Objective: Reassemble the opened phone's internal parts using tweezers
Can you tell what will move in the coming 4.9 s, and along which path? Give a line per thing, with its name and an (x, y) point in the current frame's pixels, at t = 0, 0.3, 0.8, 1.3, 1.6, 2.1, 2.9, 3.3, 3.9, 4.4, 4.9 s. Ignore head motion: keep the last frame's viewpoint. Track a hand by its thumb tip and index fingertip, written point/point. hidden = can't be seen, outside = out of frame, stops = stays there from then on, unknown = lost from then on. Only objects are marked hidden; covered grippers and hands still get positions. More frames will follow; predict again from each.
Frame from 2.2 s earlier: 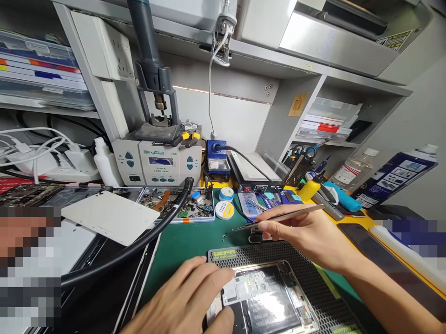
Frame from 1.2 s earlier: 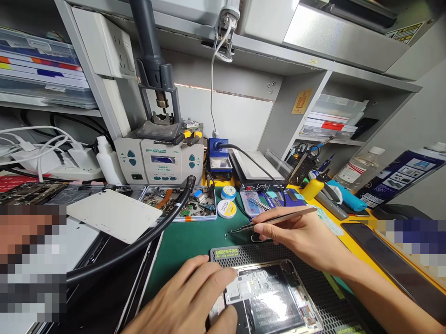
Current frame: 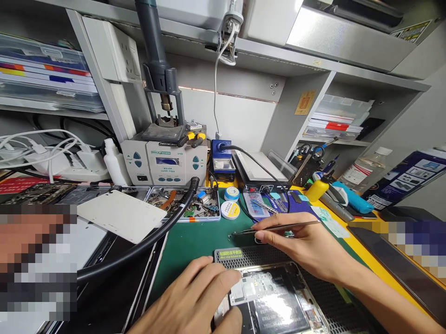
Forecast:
metal tweezers: (277, 228) (278, 231) (279, 228) (278, 227) (290, 223) (312, 260) stops
left hand: (224, 302)/(238, 299) (224, 304)/(235, 310) (224, 306)/(236, 306) (227, 296)/(239, 278) (227, 297)/(239, 280) (225, 297)/(238, 278) (228, 299)/(242, 283) (225, 309)/(235, 317) (225, 306)/(238, 308) (226, 305)/(238, 308) (224, 303)/(240, 302)
right hand: (255, 231)/(252, 234) (256, 235)/(251, 238) (256, 233)/(252, 232) (256, 231)/(251, 232) (266, 228)/(262, 230) (288, 286)/(278, 279) (287, 285)/(281, 283) (285, 283)/(278, 280) (272, 273)/(276, 275) (289, 286)/(278, 279) (288, 284)/(279, 281)

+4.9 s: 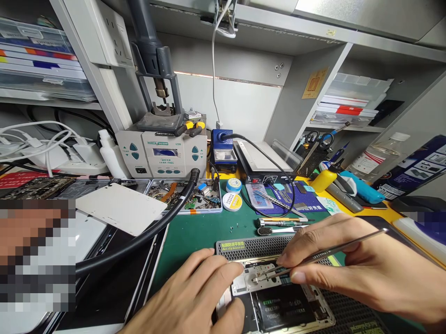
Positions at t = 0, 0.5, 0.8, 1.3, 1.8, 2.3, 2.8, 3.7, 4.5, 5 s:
metal tweezers: (318, 255) (319, 254) (322, 255) (331, 250) (338, 229) (380, 217) (306, 221) stops
silver phone shield plate: (254, 279) (255, 278) (255, 279) (254, 279) (269, 299) (256, 247) (249, 238) stops
left hand: (226, 296)/(242, 295) (236, 316)/(242, 298) (229, 291)/(235, 279) (227, 286)/(239, 278) (230, 281)/(240, 293) (214, 259)/(225, 274) (210, 247)/(218, 260) stops
right hand: (294, 279)/(284, 275) (293, 277)/(284, 274) (294, 279)/(286, 277) (296, 268)/(290, 266) (310, 251)/(301, 240) (346, 227)/(334, 225) (289, 232)/(283, 228) (286, 233)/(280, 230) stops

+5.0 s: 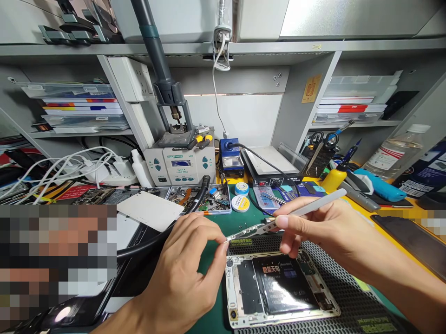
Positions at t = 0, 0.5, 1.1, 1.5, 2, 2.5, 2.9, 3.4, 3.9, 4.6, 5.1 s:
metal tweezers: (295, 214) (296, 213) (296, 213) (296, 213) (298, 207) (285, 210) (281, 213) (283, 213) stops
silver phone shield plate: (249, 231) (249, 230) (249, 229) (249, 230) (231, 218) (263, 275) (264, 287) (265, 288) stops
left hand: (217, 240)/(223, 249) (218, 238)/(224, 247) (218, 240)/(223, 249) (218, 240)/(223, 249) (210, 228)/(212, 233) (226, 272)/(237, 287) (230, 280)/(246, 297) (232, 278)/(246, 297) (230, 282)/(244, 300) (233, 284)/(246, 302) (234, 285)/(245, 302)
right hand: (277, 223)/(276, 225) (276, 220)/(275, 224) (273, 218)/(274, 222) (277, 221)/(277, 224) (273, 216)/(278, 220) (258, 217)/(265, 220) (256, 220)/(261, 221) (257, 222)/(262, 221) (257, 225)/(259, 226) (257, 219)/(263, 224) (260, 218)/(263, 224)

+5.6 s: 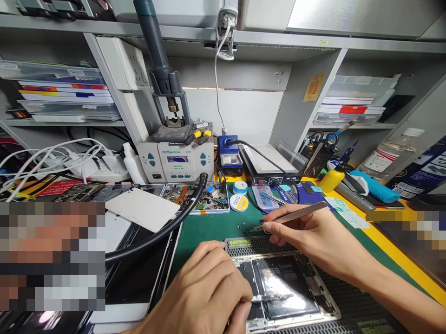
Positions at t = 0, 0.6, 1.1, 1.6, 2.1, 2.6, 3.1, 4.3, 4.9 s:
silver phone shield plate: (270, 298) (270, 298) (270, 299) (270, 299) (270, 298) (270, 298) (270, 299) (269, 298) (259, 292)
left hand: (233, 289)/(246, 309) (236, 287)/(248, 307) (235, 291)/(247, 312) (236, 288)/(248, 309) (235, 290)/(248, 308) (237, 290)/(249, 311) (237, 291)/(249, 313) (236, 289)/(247, 311) (233, 281)/(246, 289)

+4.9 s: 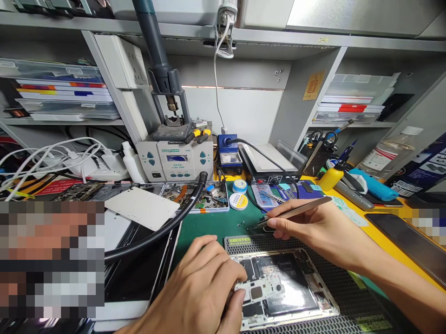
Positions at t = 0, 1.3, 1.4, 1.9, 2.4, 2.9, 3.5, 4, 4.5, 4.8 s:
metal tweezers: (289, 213) (291, 213) (291, 213) (291, 215) (290, 215) (294, 213) (317, 255) (313, 258) (314, 261) (315, 262)
left hand: (233, 278)/(245, 286) (234, 293)/(244, 282) (234, 292)/(244, 281) (233, 290)/(244, 281) (234, 293)/(243, 285) (252, 288)/(252, 271) (233, 291)/(244, 288) (236, 289)/(244, 289) (238, 289)/(246, 289) (237, 294)/(243, 292)
right hand: (264, 219)/(267, 224) (266, 219)/(267, 223) (266, 219)/(268, 223) (265, 221)/(267, 225) (266, 223)/(268, 225) (269, 221)/(270, 224) (301, 270)/(298, 266) (297, 278)/(293, 272) (293, 276)/(292, 274) (293, 278)/(290, 274)

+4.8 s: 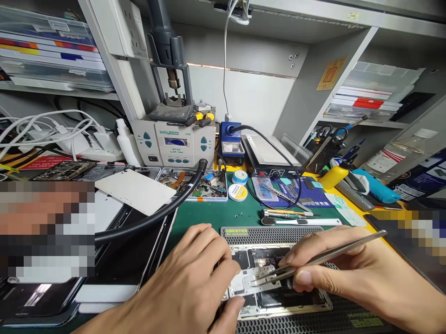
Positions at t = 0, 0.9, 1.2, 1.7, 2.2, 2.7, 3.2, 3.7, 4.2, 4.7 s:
metal tweezers: (316, 260) (320, 258) (322, 257) (321, 257) (320, 258) (320, 257) (320, 256) (318, 258) (320, 257) (320, 216)
left hand: (231, 285)/(238, 283) (231, 285)/(238, 287) (232, 282)/(238, 281) (231, 288)/(238, 288) (242, 290)/(239, 278) (244, 289)/(240, 275) (243, 290)/(240, 281) (235, 278)/(240, 277) (229, 279)/(238, 282) (249, 288)/(245, 277)
right hand: (292, 274)/(288, 269) (293, 276)/(291, 272) (288, 269)/(282, 260) (292, 272)/(288, 269) (293, 275)/(290, 272) (294, 276)/(291, 271) (293, 274)/(291, 268) (295, 277)/(292, 267) (294, 272)/(292, 269) (288, 220)/(284, 219)

